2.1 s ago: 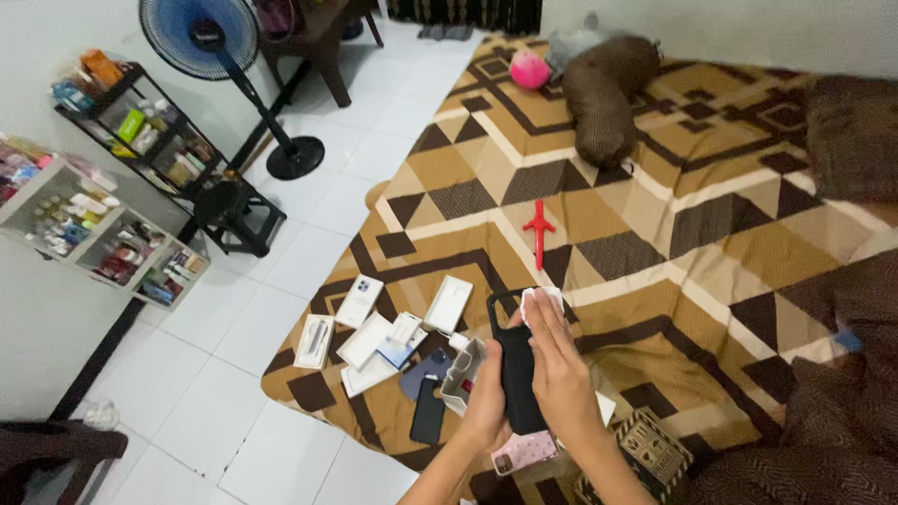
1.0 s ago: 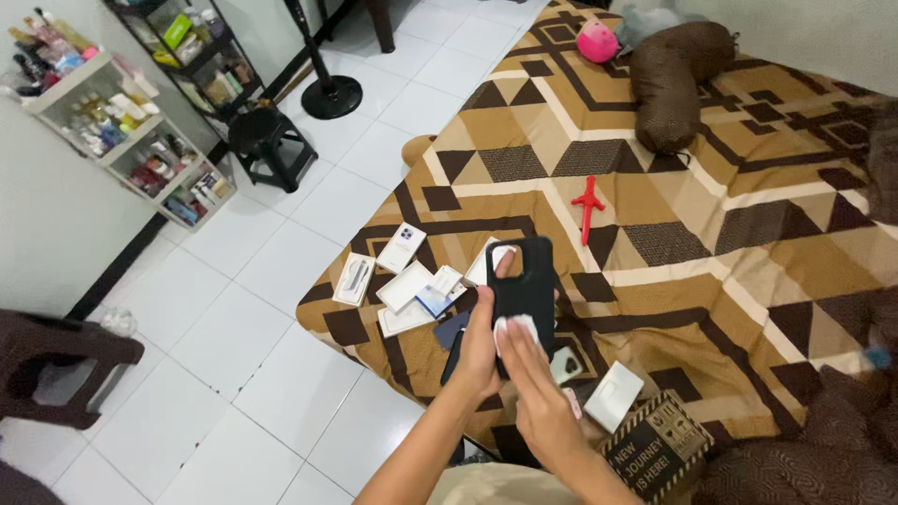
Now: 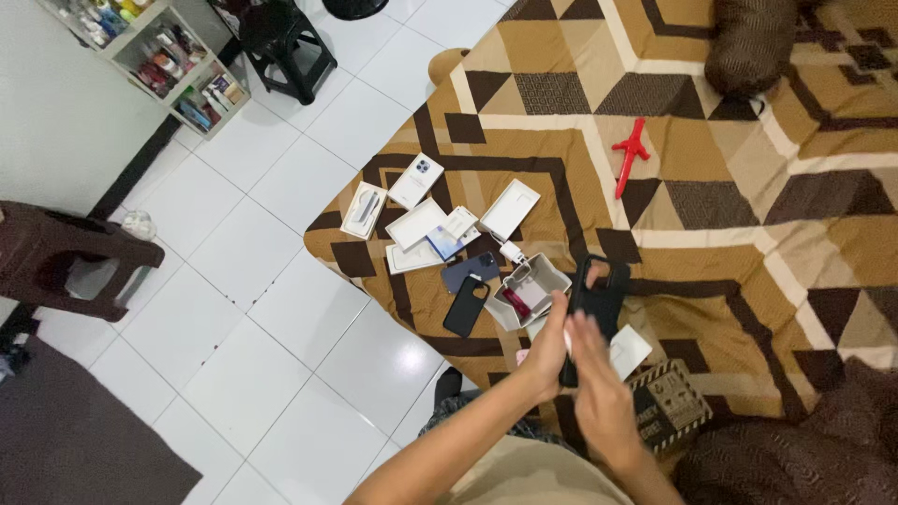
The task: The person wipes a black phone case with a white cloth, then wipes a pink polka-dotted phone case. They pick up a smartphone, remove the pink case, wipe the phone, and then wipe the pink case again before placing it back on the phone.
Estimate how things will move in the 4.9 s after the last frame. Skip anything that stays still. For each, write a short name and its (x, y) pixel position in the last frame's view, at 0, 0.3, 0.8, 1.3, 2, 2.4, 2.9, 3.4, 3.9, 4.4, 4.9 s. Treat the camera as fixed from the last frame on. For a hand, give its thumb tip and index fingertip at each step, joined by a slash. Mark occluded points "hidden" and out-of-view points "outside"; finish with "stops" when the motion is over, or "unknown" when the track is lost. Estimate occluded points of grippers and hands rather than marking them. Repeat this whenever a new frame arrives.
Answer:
black phone case: (595, 311) (580, 283) (587, 285) (604, 320) (615, 345) (600, 345) (582, 352) (554, 302) (533, 284) (542, 305) (529, 300)
white cloth: (572, 337) (583, 330) (601, 319) (673, 285) (643, 320) (655, 346) (640, 304) (526, 297) (514, 282) (555, 262) (539, 266)
left hand: (553, 290)/(581, 298) (535, 257)/(587, 275) (570, 256)/(595, 232) (612, 327)/(626, 299) (617, 363)/(621, 335) (608, 351)/(599, 316) (521, 302)/(586, 266) (478, 247)/(547, 215) (461, 242)/(516, 197) (480, 242)/(537, 191) (471, 237)/(526, 188)
right hand: (584, 363)/(570, 318) (579, 331)/(563, 288) (618, 344)/(603, 303) (683, 310)/(686, 265) (667, 349)/(652, 308) (647, 349)/(637, 331) (653, 324)/(634, 294) (548, 341)/(526, 302) (535, 324)/(511, 281) (561, 295)/(557, 271) (547, 296)/(542, 280)

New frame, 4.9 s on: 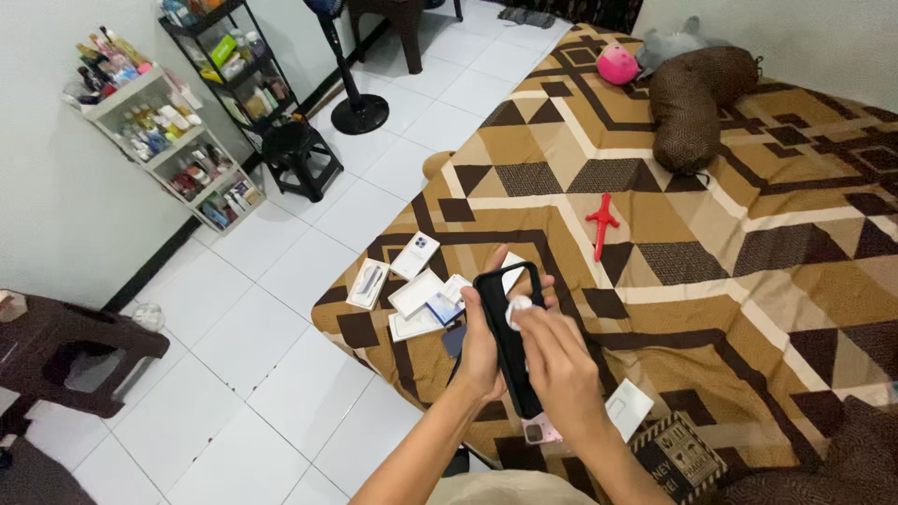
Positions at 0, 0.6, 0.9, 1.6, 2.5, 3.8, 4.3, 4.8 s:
black phone case: (514, 341) (529, 360) (524, 362) (513, 353) (498, 317) (521, 345) (501, 320) (525, 321)
white cloth: (519, 310) (530, 333) (519, 323) (515, 318) (500, 354) (543, 302) (529, 351) (567, 356)
left hand: (460, 286)/(504, 248) (479, 312)/(528, 264) (474, 309)/(523, 263) (461, 299)/(508, 255) (434, 271)/(465, 226) (482, 283)/(510, 247) (453, 283)/(477, 240) (532, 302)/(498, 262)
right hand: (529, 336)/(523, 321) (527, 318)/(531, 301) (524, 344)/(519, 324) (517, 345)/(507, 317) (505, 378)/(493, 361) (538, 325)/(535, 307) (534, 362)/(534, 350) (579, 356)/(568, 346)

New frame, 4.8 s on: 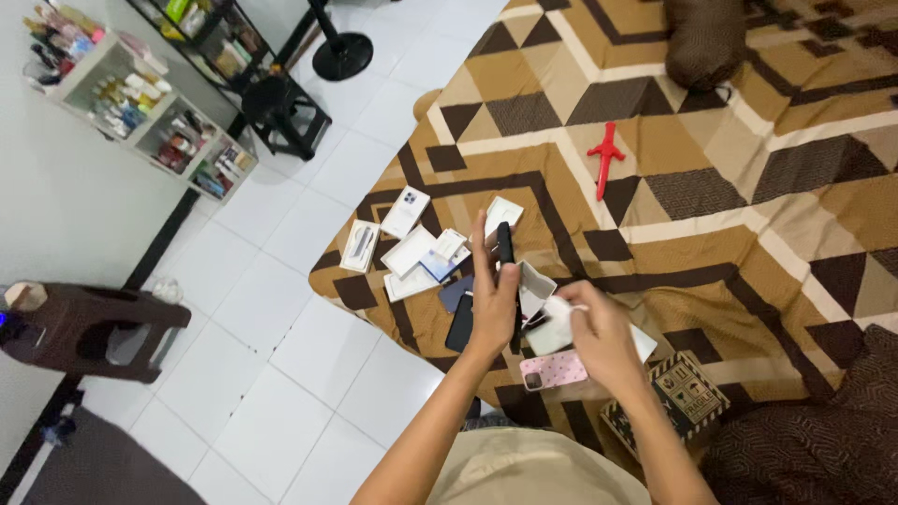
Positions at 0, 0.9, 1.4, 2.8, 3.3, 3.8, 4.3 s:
black phone case: (509, 281) (505, 268) (487, 288) (474, 308) (476, 301) (468, 305) (526, 316)
black phone case: (466, 320) (466, 320) (466, 320) (466, 320) (478, 324) (485, 302) (626, 367)
white cloth: (560, 311) (519, 304) (497, 314) (484, 335) (480, 337) (478, 338) (620, 388)
left hand: (514, 260)/(479, 216) (458, 308)/(459, 296) (472, 335)/(464, 314) (459, 297)/(466, 284) (458, 305)/(462, 291) (444, 314)/(444, 306) (499, 313)/(500, 304)
right hand: (572, 311)/(560, 300) (514, 293)/(519, 296) (491, 304)/(498, 310) (482, 325)/(486, 332) (475, 326)/(482, 333) (475, 329)/(482, 333) (620, 374)/(636, 383)

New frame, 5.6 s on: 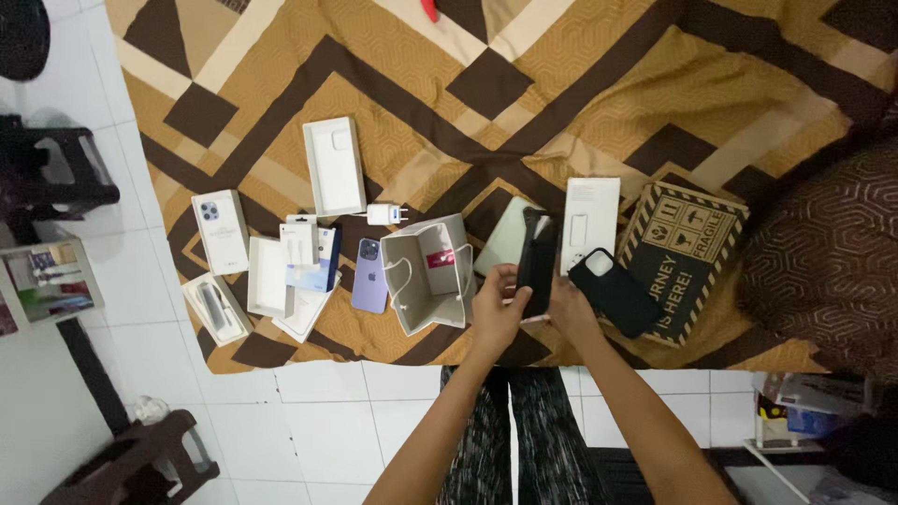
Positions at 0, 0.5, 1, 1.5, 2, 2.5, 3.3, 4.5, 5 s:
black phone case: (536, 264) (527, 260) (544, 268) (528, 296) (512, 323) stops
white cloth: hidden hidden (627, 334) (460, 466) outside outside outside hidden outside
pink polka-dotted phone case: (544, 275) (544, 275) (612, 297) (414, 412) outside outside outside outside outside
left hand: (529, 287)/(517, 268) (507, 282)/(503, 264) (580, 333)/(560, 278) (286, 424)/(401, 333) outside outside outside outside outside
right hand: (543, 310)/(560, 259) (550, 317)/(567, 296) (602, 321)/(612, 307) (405, 481)/(410, 424) outside outside outside unknown

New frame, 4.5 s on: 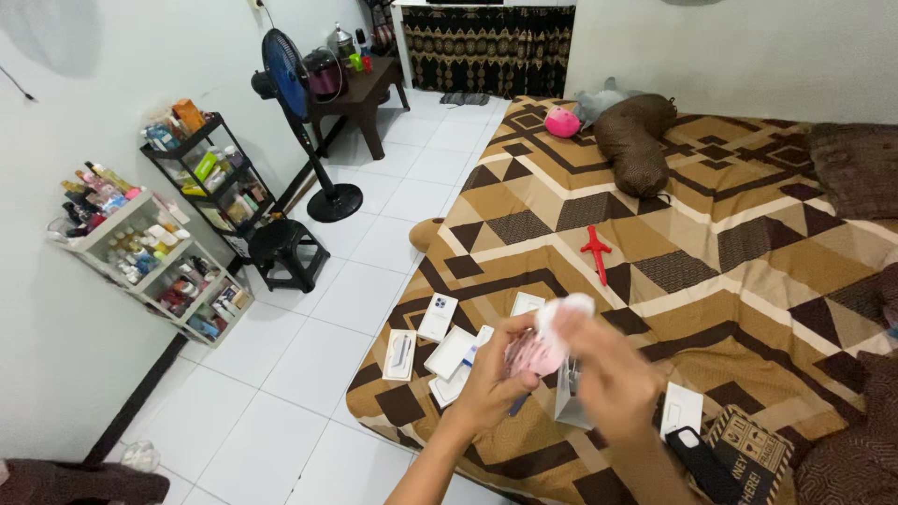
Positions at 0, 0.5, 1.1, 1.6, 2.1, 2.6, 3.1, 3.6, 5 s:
white cloth: (564, 317) (531, 318) (557, 338) (544, 365) (496, 383) (495, 406) (494, 399) (522, 347) (566, 339)
pink polka-dotted phone case: (533, 353) (513, 364) (522, 351) (493, 328) (492, 320) (491, 332) (498, 338) (508, 368) (514, 370)
left hand: (537, 378)/(537, 319) (468, 323)/(491, 346) (536, 355)/(498, 311) (502, 331)/(477, 308) (442, 329)/(504, 288) (440, 332)/(512, 303) (457, 336)/(513, 314) (473, 347)/(526, 345) (504, 408)/(503, 367)
right hand: (588, 344)/(565, 323) (540, 350)/(547, 315) (558, 355)/(561, 324) (535, 376)/(537, 350) (505, 409)/(497, 372) (511, 410)/(491, 377) (501, 412)/(496, 364) (530, 367)/(525, 327) (566, 348)/(549, 330)

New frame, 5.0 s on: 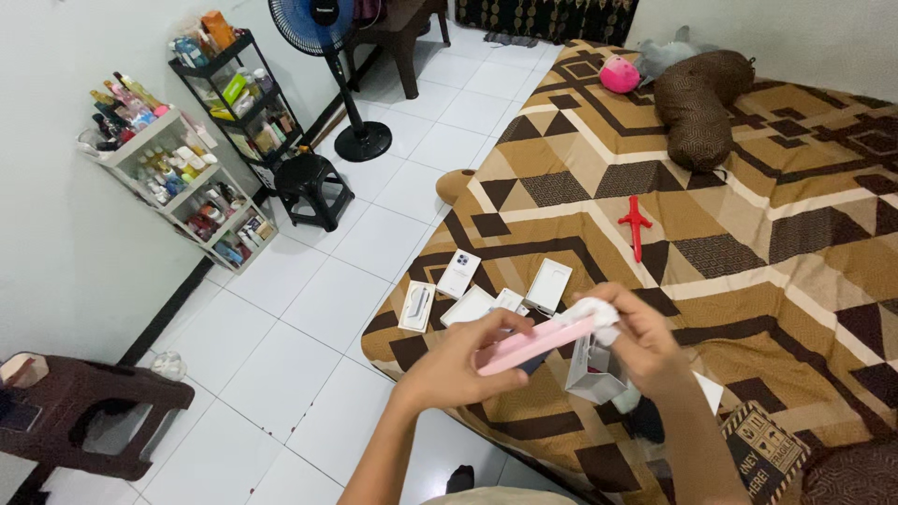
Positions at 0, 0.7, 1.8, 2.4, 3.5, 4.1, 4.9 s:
white cloth: (596, 318) (575, 325) (581, 336) (691, 357) (618, 374) (633, 375) (670, 379)
pink polka-dotted phone case: (536, 344) (526, 315) (515, 324) (616, 333) (628, 367) (603, 290) (700, 311)
purple smartphone: (533, 363) (533, 363) (533, 363) hidden (528, 360) (564, 267) (629, 259)
left hand: (520, 382)/(524, 338) (510, 339)/(503, 325) (498, 341)/(489, 326) (575, 325)/(570, 321) (531, 385)/(517, 355) (539, 269)/(578, 284) (589, 273)/(652, 254)
right hand: (594, 328)/(579, 307) (580, 327)/(571, 318) (577, 335)/(572, 331) (697, 353)/(686, 331) (613, 369)/(617, 371) (595, 312)/(618, 279) (696, 344)/(720, 271)

